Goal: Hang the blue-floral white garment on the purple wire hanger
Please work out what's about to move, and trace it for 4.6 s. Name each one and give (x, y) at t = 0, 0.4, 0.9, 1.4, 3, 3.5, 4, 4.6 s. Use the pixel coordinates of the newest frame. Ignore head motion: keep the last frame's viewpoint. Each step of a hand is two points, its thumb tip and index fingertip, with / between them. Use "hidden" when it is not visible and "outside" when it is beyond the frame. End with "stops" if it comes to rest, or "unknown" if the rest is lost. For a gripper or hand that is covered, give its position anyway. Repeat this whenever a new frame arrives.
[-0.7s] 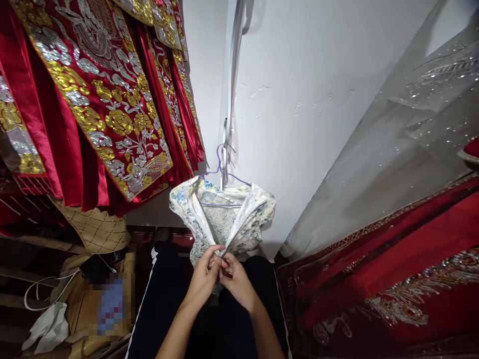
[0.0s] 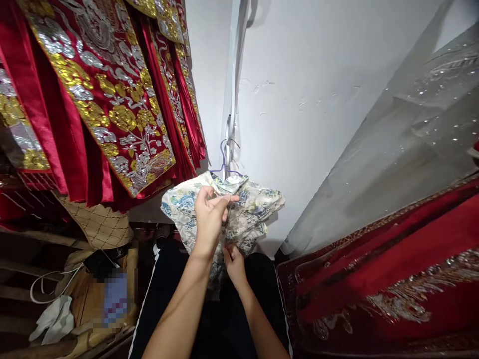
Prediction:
blue-floral white garment: (223, 217) (217, 212) (218, 222) (220, 217) (227, 261) (204, 253) (223, 255) (229, 246)
left hand: (232, 195)/(213, 195) (237, 196)/(222, 196) (226, 199)/(214, 204) (227, 211)/(218, 209) (201, 242)/(196, 245) (209, 242)/(205, 238) (233, 265)/(232, 265) unknown
right hand: (224, 248)/(224, 252) (230, 251)/(232, 257) (227, 196)/(224, 200) (235, 190)/(234, 196) (275, 238)/(273, 238) (220, 239)/(208, 247) (242, 242)/(223, 244) (252, 217)/(244, 214)

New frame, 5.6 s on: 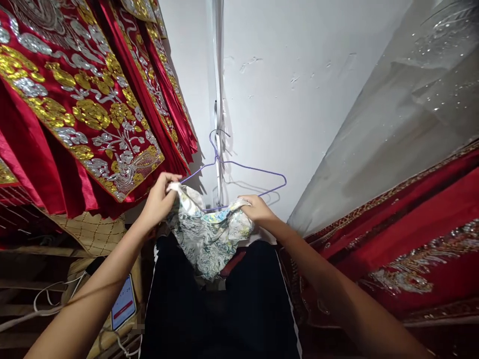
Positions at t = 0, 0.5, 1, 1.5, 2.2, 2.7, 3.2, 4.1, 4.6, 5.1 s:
blue-floral white garment: (210, 234) (219, 226) (228, 223) (221, 224) (223, 213) (185, 274) (209, 225) (202, 224) (206, 226) (208, 225)
purple wire hanger: (227, 177) (227, 177) (227, 177) (227, 177) (201, 150) (159, 232) (240, 172) (219, 168) stops
left hand: (178, 192)/(182, 185) (186, 186)/(188, 185) (179, 181)/(179, 187) (174, 185)/(169, 190) (191, 162)/(188, 169) (190, 170)/(200, 188) unknown
right hand: (241, 210)/(238, 213) (271, 183)/(268, 170) (275, 173)/(270, 184) (277, 173)/(262, 178) (278, 146)/(251, 134) (227, 217)/(216, 184) (256, 209)/(264, 181) (207, 250)/(208, 258) (206, 253)/(213, 267) (207, 253)/(211, 265)

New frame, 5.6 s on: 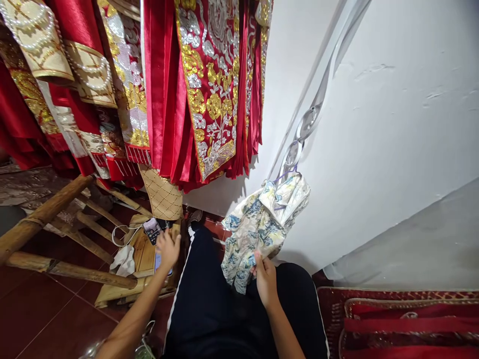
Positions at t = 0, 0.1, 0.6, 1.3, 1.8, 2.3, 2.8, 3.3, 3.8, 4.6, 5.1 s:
blue-floral white garment: (260, 227) (260, 229) (266, 224) (268, 224) (264, 228) (271, 222) (271, 223) (280, 218) (275, 223) (265, 231) (335, 262)
left hand: (178, 236)/(170, 231) (198, 242)/(193, 234) (258, 247)/(257, 243) (265, 257)/(265, 247) (224, 239)/(219, 231) (163, 238)/(154, 235) (177, 233)/(166, 228) (282, 258)/(280, 252) (276, 261)/(275, 266) (216, 199)/(216, 210) (309, 254)/(312, 258)
right hand: (256, 253)/(255, 266) (255, 253)/(254, 267) (272, 253)/(267, 263) (276, 251)/(273, 263) (282, 259)/(285, 269) (276, 260)/(280, 270) (275, 257)/(278, 268) (280, 255)/(275, 267) (330, 194)/(321, 199) (277, 248)/(276, 260) unknown

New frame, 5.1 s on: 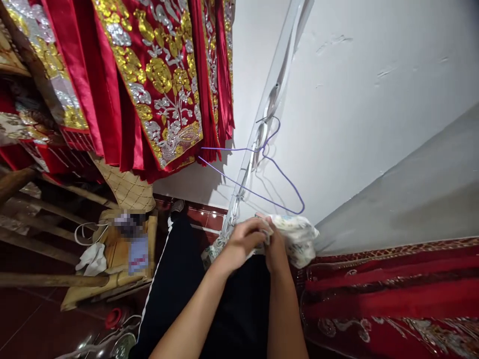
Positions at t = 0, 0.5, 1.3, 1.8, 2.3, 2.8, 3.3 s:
blue-floral white garment: (288, 239) (248, 249) (252, 241) (229, 231) (222, 233) (232, 221) (235, 227)
left hand: (267, 234)/(269, 237) (263, 227)/(265, 225) (201, 236)/(202, 240) (222, 209)/(220, 225) (187, 201)/(192, 205) (196, 167)/(203, 170) (201, 182)/(207, 192)

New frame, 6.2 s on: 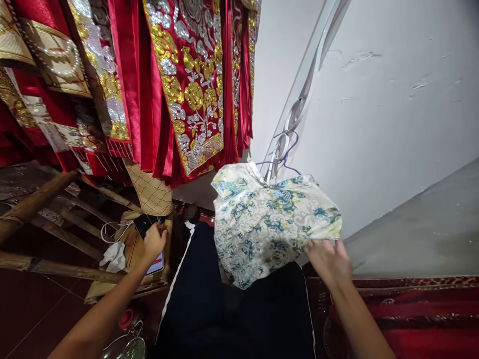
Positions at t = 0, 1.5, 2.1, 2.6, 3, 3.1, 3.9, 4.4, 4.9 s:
blue-floral white garment: (266, 221) (264, 220) (258, 219) (283, 211) (245, 271) (243, 273) (261, 222) (246, 219) (252, 217)
purple wire hanger: (279, 166) (279, 166) (279, 166) (327, 148) (269, 200) (275, 206) (298, 162) (290, 168) (290, 168)
left hand: (170, 229)/(169, 225) (153, 237)/(142, 231) (211, 230)/(206, 215) (246, 209)/(239, 186) (274, 259)/(283, 234) (269, 265)/(279, 244) (223, 204)/(227, 201) (237, 231)/(237, 227) (246, 245)/(248, 242)
right hand: (326, 236)/(305, 230) (281, 273)/(275, 267) (329, 211)/(321, 211) unknown

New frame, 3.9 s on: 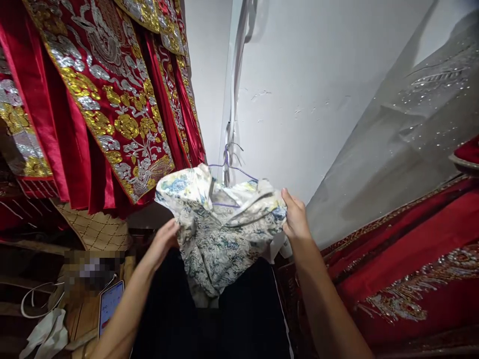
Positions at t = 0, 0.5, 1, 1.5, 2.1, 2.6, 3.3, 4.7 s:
blue-floral white garment: (221, 231) (210, 231) (214, 228) (216, 227) (229, 221) (217, 225) (209, 224) (207, 259)
purple wire hanger: (228, 175) (216, 183) stops
left hand: (180, 223)/(186, 219) (200, 247)/(201, 243) (207, 259)/(211, 255) (183, 253)/(175, 247) (223, 260)/(226, 265) (232, 249)/(233, 249) unknown
right hand: (282, 189)/(274, 194) (222, 244)/(219, 254) (220, 247)/(220, 254) (230, 246)/(234, 257) (222, 245)/(225, 257) (239, 197)/(237, 205) (221, 246)/(222, 257) (235, 211)/(231, 209)

